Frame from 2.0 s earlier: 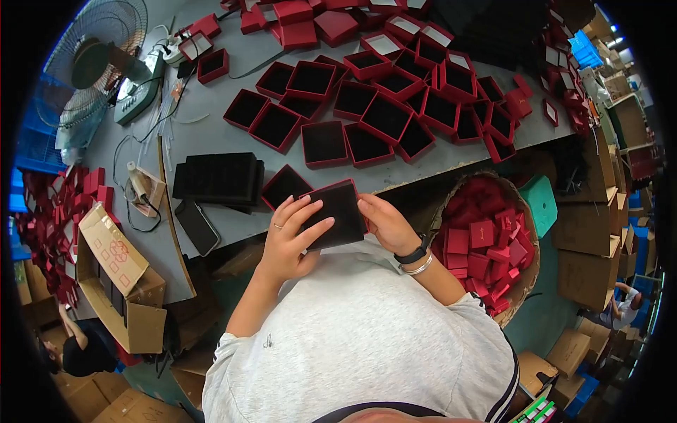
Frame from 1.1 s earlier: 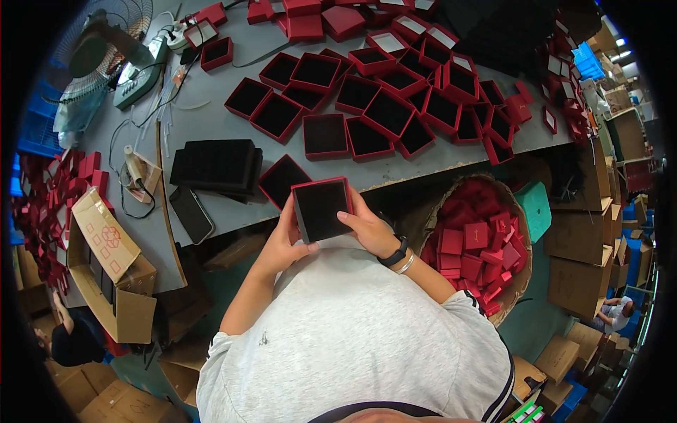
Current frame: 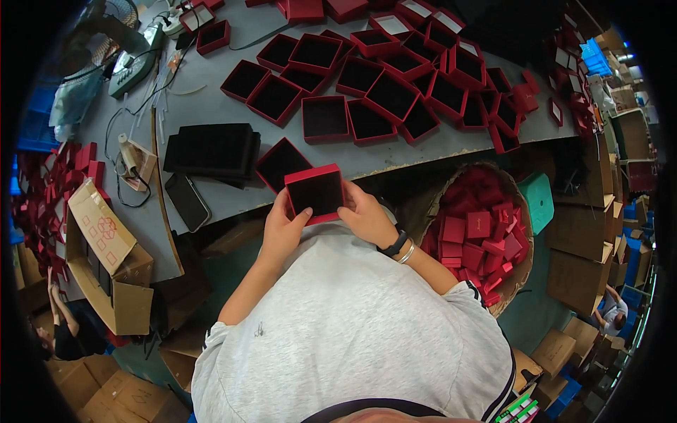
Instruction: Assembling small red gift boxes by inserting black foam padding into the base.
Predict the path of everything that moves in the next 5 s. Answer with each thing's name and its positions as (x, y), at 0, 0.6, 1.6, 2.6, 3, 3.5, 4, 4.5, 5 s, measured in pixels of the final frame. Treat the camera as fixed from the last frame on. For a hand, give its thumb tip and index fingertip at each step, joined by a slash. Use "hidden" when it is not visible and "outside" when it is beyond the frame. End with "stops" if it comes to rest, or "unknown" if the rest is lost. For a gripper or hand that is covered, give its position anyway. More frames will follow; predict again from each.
red box base: (315, 194) (312, 198) (339, 103) stops
red box base: hidden hidden (389, 28) (274, 133) (276, 141) (276, 141) (276, 141) (283, 155) (291, 171)
black foam pad: (315, 197) (311, 202) (339, 101) stops
black foam pad: hidden hidden hidden (238, 169) (296, 178) (292, 152) (292, 154) (290, 160) (293, 175)
black foam pad: hidden hidden hidden (224, 181) (256, 181) (248, 140) (258, 141) (242, 148) (247, 167)
left hand: (309, 212)/(297, 183) (296, 216)/(294, 183) (247, 169)/(221, 140) (240, 211)/(211, 166) (245, 213)/(250, 172) (257, 153)/(242, 132) (267, 151)/(249, 133) (257, 158)/(243, 140) (257, 173)/(236, 146)
right hand: (337, 211)/(335, 178) (330, 203)/(333, 174) (402, 40)/(396, 40) (300, 190)/(293, 161) (316, 179)/(307, 157) (305, 135)/(302, 117) (324, 140)/(322, 131) (316, 158)/(311, 145) (319, 191)/(318, 148)

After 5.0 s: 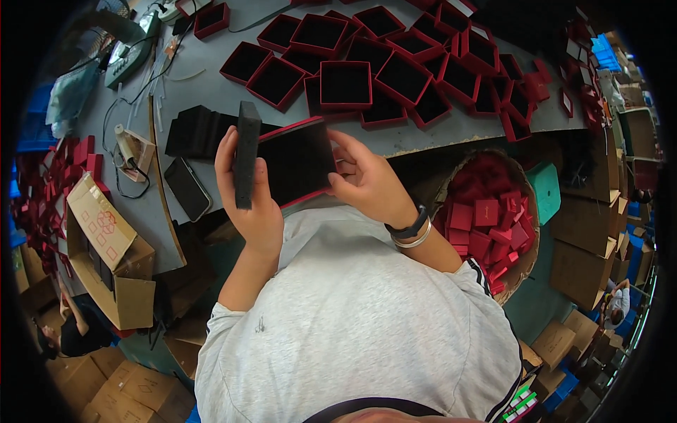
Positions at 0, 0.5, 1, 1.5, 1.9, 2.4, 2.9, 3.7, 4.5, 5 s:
red box base: (296, 163) (311, 199) (316, 212) (309, 211) (321, 194) (335, 188) (333, 184) (347, 86) stops
black foam pad: (297, 162) (307, 184) (314, 200) (310, 197) (315, 187) (330, 183) (331, 182) (348, 85) stops
black foam pad: (248, 154) (265, 180) (284, 201) (275, 206) (283, 186) (296, 178) (291, 177) (335, 148) outside outside
black foam pad: hidden hidden hidden hidden hidden hidden hidden (267, 153) (235, 171) (244, 166)
left hand: (259, 161)/(235, 132) (269, 174)/(256, 153) (280, 190)/(273, 170) (269, 189)/(263, 172) (281, 171)/(273, 156) (295, 174)/(288, 151) (292, 171)/(287, 152) (264, 164)/(238, 151) (208, 156)/(213, 145) (220, 150)/(220, 141)
right hand: (325, 178)/(324, 132) (320, 175)/(322, 145) (316, 173)/(319, 152) (325, 231)/(317, 222) (389, 176)/(393, 155) (328, 205)/(352, 143) (344, 180)/(346, 143) (334, 157)/(332, 140) outside (415, 3)/(414, 4)

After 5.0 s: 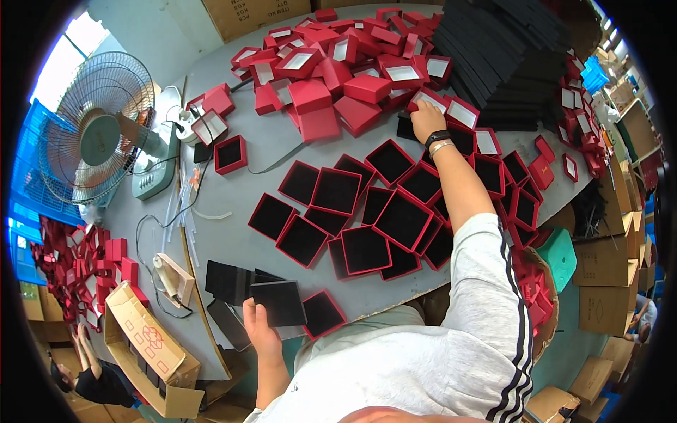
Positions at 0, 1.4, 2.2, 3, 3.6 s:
red box base: (427, 103) (359, 336) (355, 319) (402, 206) (401, 224)
black foam pad: (278, 304) (360, 344) (354, 318) (401, 206) (401, 224)
black foam pad: hidden hidden hidden (275, 267) (296, 252)
left hand: (259, 305)/(258, 296) (352, 342)/(348, 323) (354, 341)/(344, 316) (318, 308)/(285, 272) (299, 271)/(283, 255)
right hand: (417, 118)/(416, 117) (364, 348)/(376, 308) (367, 337)/(366, 307) (423, 226)/(429, 198) (367, 95)/(364, 91)

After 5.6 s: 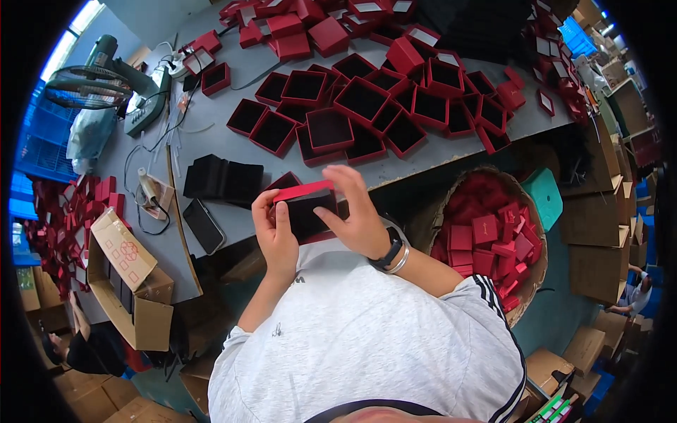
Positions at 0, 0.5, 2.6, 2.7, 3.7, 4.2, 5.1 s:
red box base: (307, 209) (324, 233) (324, 225) (323, 223) hidden hidden hidden
red box base: hidden hidden hidden hidden (345, 38) (273, 4) (296, 173)
black foam pad: (310, 216) (319, 209) (323, 229) (322, 226) hidden hidden hidden
black foam pad: hidden hidden hidden hidden (244, 181) (243, 180) (255, 221)
left hand: (283, 204)/(276, 189) (273, 204)/(293, 197) (318, 233)/(309, 205) (318, 233)/(308, 204) (266, 192)/(247, 176) (232, 191)/(236, 186) (264, 243)/(248, 231)
right hand: (321, 209)/(325, 176) (337, 198)/(339, 194) (331, 204)/(333, 202) (331, 203)/(333, 200) (348, 42)/(361, 38) (306, 19)/outside (333, 190)/(314, 182)

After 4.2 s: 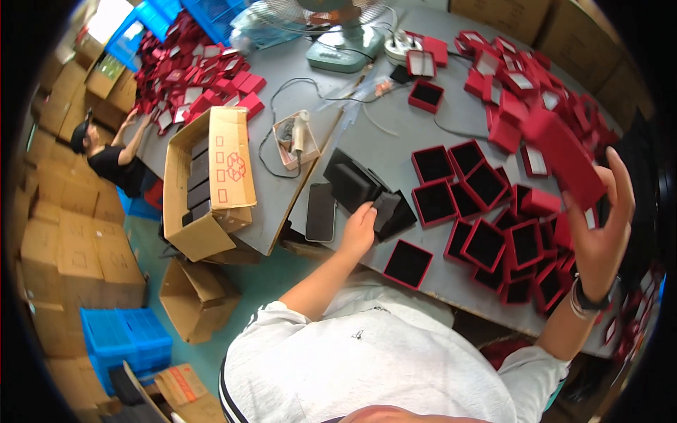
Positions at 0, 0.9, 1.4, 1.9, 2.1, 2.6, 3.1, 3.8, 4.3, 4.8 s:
red box base: (564, 157) (443, 268) (431, 296) (395, 311) (386, 337) (392, 318) (439, 253) (389, 314) (324, 405) (336, 386)
black foam pad: (385, 209) (386, 279) (407, 303) (371, 326) (375, 351) (393, 318) (439, 252) (388, 313) (323, 406) (336, 386)
left hand: (370, 210)/(374, 206) (373, 293)/(376, 283) (385, 326)/(389, 316) (371, 360)/(358, 291) (371, 361)/(375, 318) (382, 342)/(392, 275) (432, 295)/(403, 214) (417, 353)/(339, 309) outside/(276, 407) outside/(283, 387)
right hand: (568, 196)/(590, 159) (454, 303)/(452, 292) (427, 320)/(429, 305) (392, 339)/(390, 324) (369, 370)/(383, 341) (402, 336)/(395, 322) (456, 285)/(458, 273) (419, 337)/(390, 345) (360, 417)/outside (362, 394)/(335, 390)

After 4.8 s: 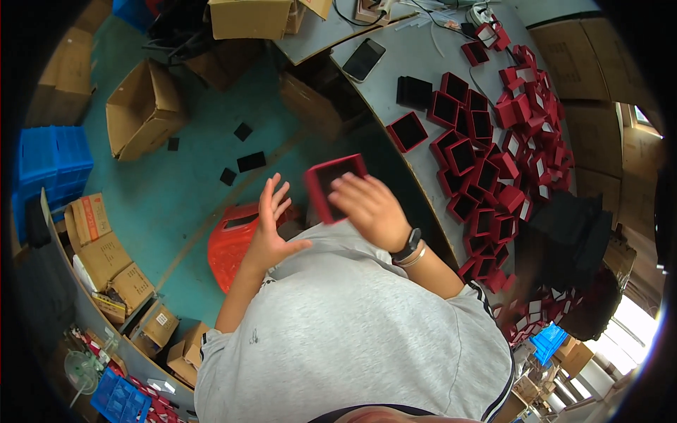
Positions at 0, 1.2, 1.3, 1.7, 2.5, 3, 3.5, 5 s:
black foam pad: (227, 177) (227, 177) (227, 177) (233, 178) (190, 148) (196, 142) (186, 179) hidden
black foam pad: (173, 144) (173, 144) (173, 144) (173, 144) (173, 144) (186, 142) (177, 157) hidden
black foam pad: (243, 131) (243, 131) (243, 131) (243, 131) (252, 123) (232, 119) (188, 118) hidden
long black foam pad: (251, 162) (251, 162) (251, 162) (248, 170) (259, 125) (237, 129) (186, 144) hidden
left hand: (313, 243)/(273, 178) (240, 183)/(236, 186) (237, 181)/(233, 185) (235, 177)/(229, 185) (187, 146)/(181, 145) (192, 149)/(188, 151) (184, 181)/(184, 172) (433, 111)/(450, 97)
right hand: (354, 207)/(340, 190) (262, 148)/(265, 142) (258, 158)/(261, 150) (259, 166)/(251, 162) (261, 125)/(255, 120) (238, 126)/(237, 121) (191, 136)/(189, 140) (475, 162)/(478, 163)

